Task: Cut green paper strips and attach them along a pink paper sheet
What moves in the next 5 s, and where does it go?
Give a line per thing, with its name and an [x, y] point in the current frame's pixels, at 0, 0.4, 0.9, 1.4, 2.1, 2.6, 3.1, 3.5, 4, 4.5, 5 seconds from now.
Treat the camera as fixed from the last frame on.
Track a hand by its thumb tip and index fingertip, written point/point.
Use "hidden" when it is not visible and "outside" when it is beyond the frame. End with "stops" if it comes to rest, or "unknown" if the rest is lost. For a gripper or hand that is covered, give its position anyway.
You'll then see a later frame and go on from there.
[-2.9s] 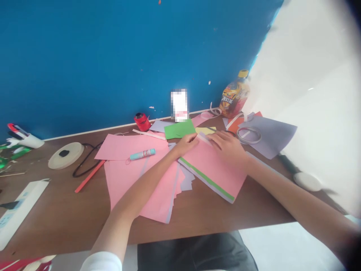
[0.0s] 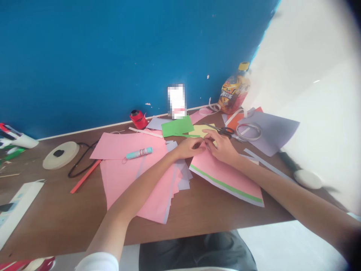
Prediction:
pink paper sheet with green and lavender border: [226, 173] [225, 173] [205, 157] [221, 170] [216, 172] [200, 139] [186, 130] [206, 146] [217, 155] [216, 161] [209, 161]
green paper strip: hidden hidden hidden hidden hidden hidden hidden hidden hidden [188, 133] [193, 127]
white tape backing strip: hidden hidden [203, 136] [204, 137] [206, 138] [243, 116] [274, 104] [264, 135] stops
left hand: [213, 150]/[204, 150] [212, 149]/[204, 149] [199, 138]/[200, 138] [212, 147]/[203, 148] [209, 146]/[203, 147] [183, 132]/[180, 134] [175, 126]/[178, 130] [189, 137]/[195, 135] [190, 138]/[194, 137] [194, 135]/[193, 136] [200, 129]/[200, 130]
right hand: [216, 141]/[209, 134] [214, 142]/[212, 130] [222, 135]/[224, 123] [212, 142]/[212, 131] [216, 142]/[215, 130] [281, 109]/[289, 102] [312, 105]/[313, 97] [234, 127]/[226, 126] [222, 138]/[217, 139] [213, 146]/[215, 144] [210, 144]/[207, 145]

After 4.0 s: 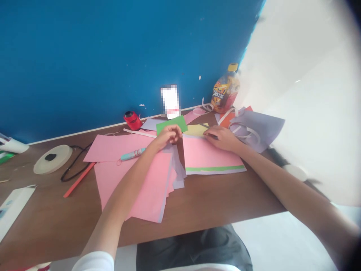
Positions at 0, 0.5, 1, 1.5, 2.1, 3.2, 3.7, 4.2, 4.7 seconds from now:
pink paper sheet with green and lavender border: [212, 154] [211, 160] [204, 160] stops
green paper strip: hidden [184, 134] [188, 127] [193, 133] [190, 142] [192, 141] [192, 143] stops
left hand: [185, 139]/[189, 137] [189, 135]/[188, 136] [194, 129]/[195, 130] [201, 136]/[201, 135] [191, 145]/[192, 145] [185, 147]/[186, 144] [183, 147]/[182, 143] [183, 145]/[182, 143] [184, 148]/[181, 146]
right hand: [216, 137]/[212, 138] [208, 145]/[210, 143] [205, 143]/[202, 145] [212, 131]/[209, 130] [211, 138]/[213, 139] [214, 135]/[216, 134] [216, 141]/[215, 139] [218, 141]/[217, 139] [220, 145]/[217, 144]

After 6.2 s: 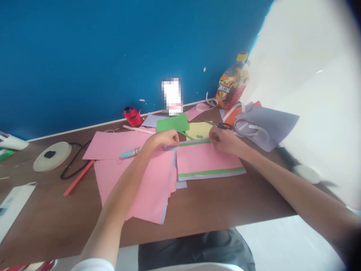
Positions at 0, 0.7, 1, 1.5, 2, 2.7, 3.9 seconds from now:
pink paper sheet with green and lavender border: [209, 160] [209, 160] [209, 160] [206, 158] [200, 155] stops
green paper strip: [187, 136] [187, 136] [187, 136] [186, 136] [183, 126] [185, 142] [217, 127]
left hand: [183, 149]/[184, 148] [184, 148]/[182, 145] [183, 148]/[180, 145] [190, 135]/[193, 134] [186, 121]/[187, 121] [196, 135]/[195, 138] [210, 145]/[203, 142]
right hand: [222, 142]/[219, 141] [221, 141]/[217, 139] [214, 143]/[219, 141] [217, 142]/[221, 144] [218, 143]/[214, 143] [217, 136]/[226, 142] [222, 124]/[223, 129]

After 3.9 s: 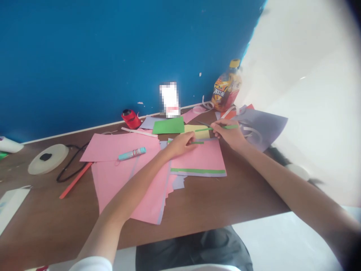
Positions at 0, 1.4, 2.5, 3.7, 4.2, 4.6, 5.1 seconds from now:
green paper strip: [213, 129] [218, 129] [216, 130] [214, 132] [213, 132] [217, 122] [210, 120]
left hand: [206, 146]/[200, 144] [203, 142]/[203, 141] [203, 143]/[203, 140] [202, 144]/[206, 141] [202, 144]/[206, 141] [203, 139]/[204, 134] [207, 134]/[204, 137]
right hand: [218, 126]/[219, 131] [213, 134]/[217, 137] [213, 135]/[219, 138] [219, 135]/[223, 139] [218, 135]/[221, 137] [217, 130]/[218, 133] [221, 130]/[217, 127]

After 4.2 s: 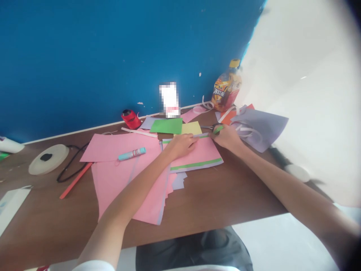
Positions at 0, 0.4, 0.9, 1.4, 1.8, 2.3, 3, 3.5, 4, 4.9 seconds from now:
pink paper sheet with green and lavender border: [195, 153] [195, 152] [193, 153] [190, 152] [190, 151] [189, 152] [186, 152] [188, 153] [191, 153] [197, 154]
green paper strip: [213, 132] [217, 122] [210, 120] [198, 124] [193, 120] [195, 118] [189, 117] [194, 113] [188, 125] [202, 132]
left hand: [202, 144]/[207, 141] [203, 139]/[205, 134] [208, 134]/[204, 137] [203, 130]/[200, 134] [201, 126]/[198, 130] [200, 128]/[197, 132] [195, 125]/[194, 128] [198, 127]/[197, 129] [199, 128]/[198, 129] [203, 139]/[205, 128]
right hand: [218, 135]/[221, 137] [217, 130]/[218, 133] [221, 131]/[217, 127] [228, 131]/[223, 128] [226, 132]/[224, 130] [221, 132]/[217, 127] [216, 137]/[213, 133] [215, 139]/[212, 133] [218, 133]/[216, 128] [216, 132]/[212, 130]

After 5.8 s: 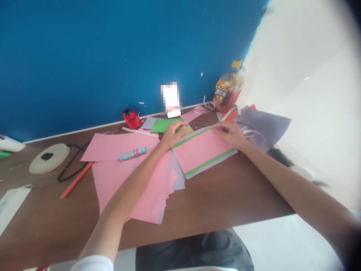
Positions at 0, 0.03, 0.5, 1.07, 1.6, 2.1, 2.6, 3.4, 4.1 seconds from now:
pink paper sheet with green and lavender border: [203, 151] [203, 151] [204, 153] [204, 154] [203, 156] [204, 163] [208, 156] [206, 145] [197, 143]
green paper strip: [186, 141] [186, 141] [186, 143] [184, 146] [182, 148] [183, 151] [191, 143] [194, 132] [191, 130]
left hand: [194, 128]/[196, 130] [194, 128]/[197, 131] [201, 139]/[206, 133] [198, 139]/[201, 139] [202, 145]/[198, 148] [204, 150]/[200, 150] [198, 147]/[194, 149] [191, 131]/[187, 138] [186, 127]/[189, 126]
right hand: [220, 132]/[218, 131] [220, 132]/[219, 131] [219, 133]/[219, 134] [222, 133]/[223, 134] [218, 136]/[218, 135] [210, 143]/[206, 141] [215, 137]/[217, 139] [226, 127]/[224, 122] [229, 125]/[225, 123]

